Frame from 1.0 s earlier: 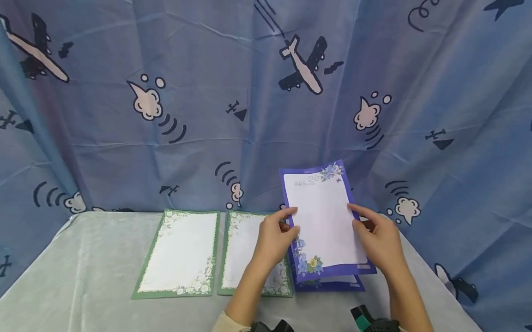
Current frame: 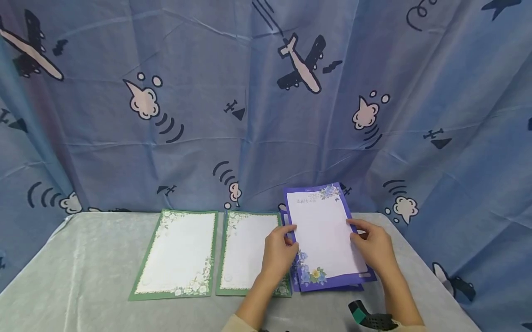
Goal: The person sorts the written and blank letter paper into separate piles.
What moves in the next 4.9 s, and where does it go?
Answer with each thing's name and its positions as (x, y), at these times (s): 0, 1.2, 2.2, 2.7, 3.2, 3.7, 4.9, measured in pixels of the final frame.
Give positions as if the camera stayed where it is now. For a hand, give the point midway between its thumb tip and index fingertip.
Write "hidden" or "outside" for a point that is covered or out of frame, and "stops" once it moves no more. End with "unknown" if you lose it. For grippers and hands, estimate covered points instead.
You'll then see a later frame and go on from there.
purple-bordered letter paper with writing: (326, 237) (318, 248) stops
left hand: (305, 235) (302, 247) (300, 247) (304, 249) (303, 247) (277, 239) (238, 245)
right hand: (358, 227) (349, 240) (348, 242) (347, 242) (348, 242) (347, 242) (344, 245)

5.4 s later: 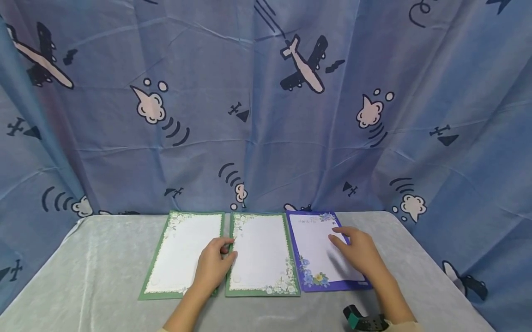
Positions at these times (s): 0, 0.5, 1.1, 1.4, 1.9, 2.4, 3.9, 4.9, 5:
green-bordered blank letter paper: (261, 253) (261, 253) (261, 253) (261, 253) (261, 252) (263, 249) (262, 246) (250, 229) (245, 223)
left hand: (245, 246) (245, 247) (245, 247) (245, 248) (245, 249) (247, 246) (242, 239) (227, 221) (221, 217)
right hand: (340, 233) (313, 234) (295, 247) (295, 249) (296, 249) (298, 248) (300, 241) (294, 222) (290, 216)

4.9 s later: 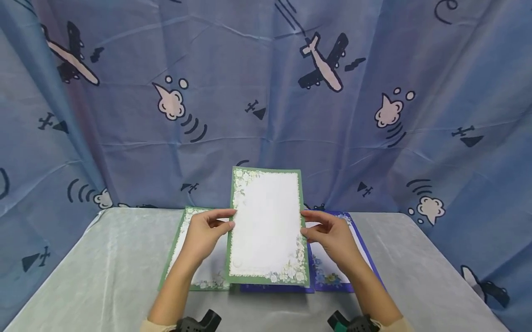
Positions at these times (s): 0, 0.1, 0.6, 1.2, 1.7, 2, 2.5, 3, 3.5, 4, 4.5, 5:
green-bordered blank letter paper: (267, 226) (262, 221) (242, 206) (229, 208) (222, 211) (218, 215) (214, 221) (208, 228) (206, 234) (204, 240) (202, 246) (201, 247)
left hand: (244, 218) (238, 213) (215, 202) (202, 201) (197, 203) (194, 205) (192, 211) (190, 217) (188, 223) (189, 229) (188, 233) (189, 237)
right hand: (310, 221) (306, 214) (288, 197) (275, 201) (269, 204) (265, 208) (258, 213) (250, 220) (246, 228) (246, 235) (244, 241) (243, 242)

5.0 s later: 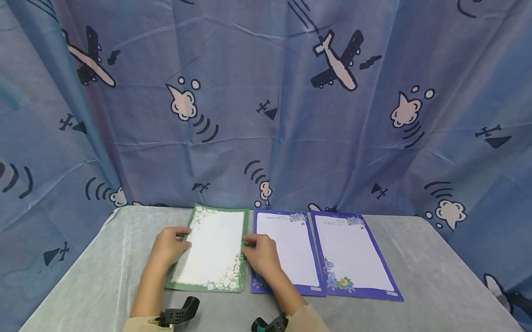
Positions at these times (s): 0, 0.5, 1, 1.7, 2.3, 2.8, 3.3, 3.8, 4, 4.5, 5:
left hand: (200, 237) (200, 234) (203, 233) (210, 236) (210, 234) (229, 228) (251, 233) (262, 239) (265, 240) (267, 242) (269, 247)
right hand: (254, 243) (250, 240) (246, 240) (244, 241) (246, 238) (260, 230) (295, 233) (321, 239) (322, 242) stops

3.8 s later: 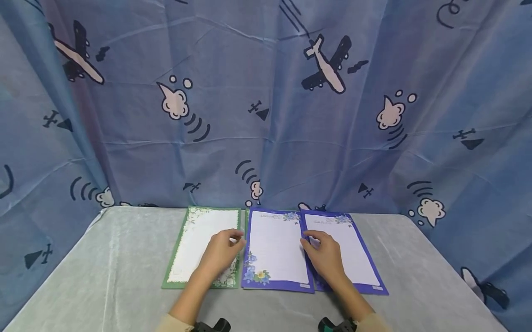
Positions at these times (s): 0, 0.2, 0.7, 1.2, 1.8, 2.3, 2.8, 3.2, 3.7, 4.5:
purple-bordered letter paper with writing: (277, 248) (277, 248) (277, 248) (277, 249) (279, 250) (278, 249) (277, 248) (277, 247) (279, 247) (290, 244)
left hand: (254, 237) (256, 239) (258, 241) (260, 246) (263, 252) (263, 253) (262, 253) (261, 250) (259, 245) (275, 235)
right hand: (311, 237) (312, 240) (311, 243) (311, 243) (310, 244) (310, 244) (311, 244) (312, 243) (313, 240) (320, 231)

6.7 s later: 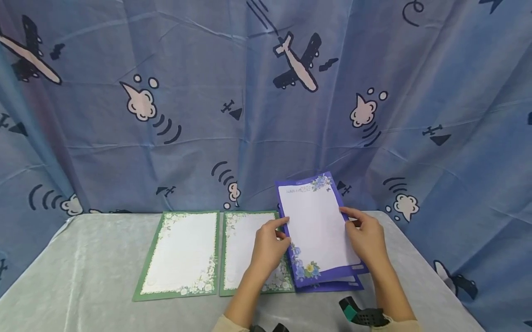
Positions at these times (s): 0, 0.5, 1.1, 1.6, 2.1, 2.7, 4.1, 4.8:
purple-bordered letter paper with writing: (318, 229) (319, 235) (319, 240) (319, 243) (317, 247) stops
left hand: (298, 228) (300, 234) (300, 239) (300, 245) (301, 249) (300, 249) (301, 250) (297, 245)
right hand: (354, 215) (355, 218) (354, 224) (354, 230) (352, 234) (349, 237) stops

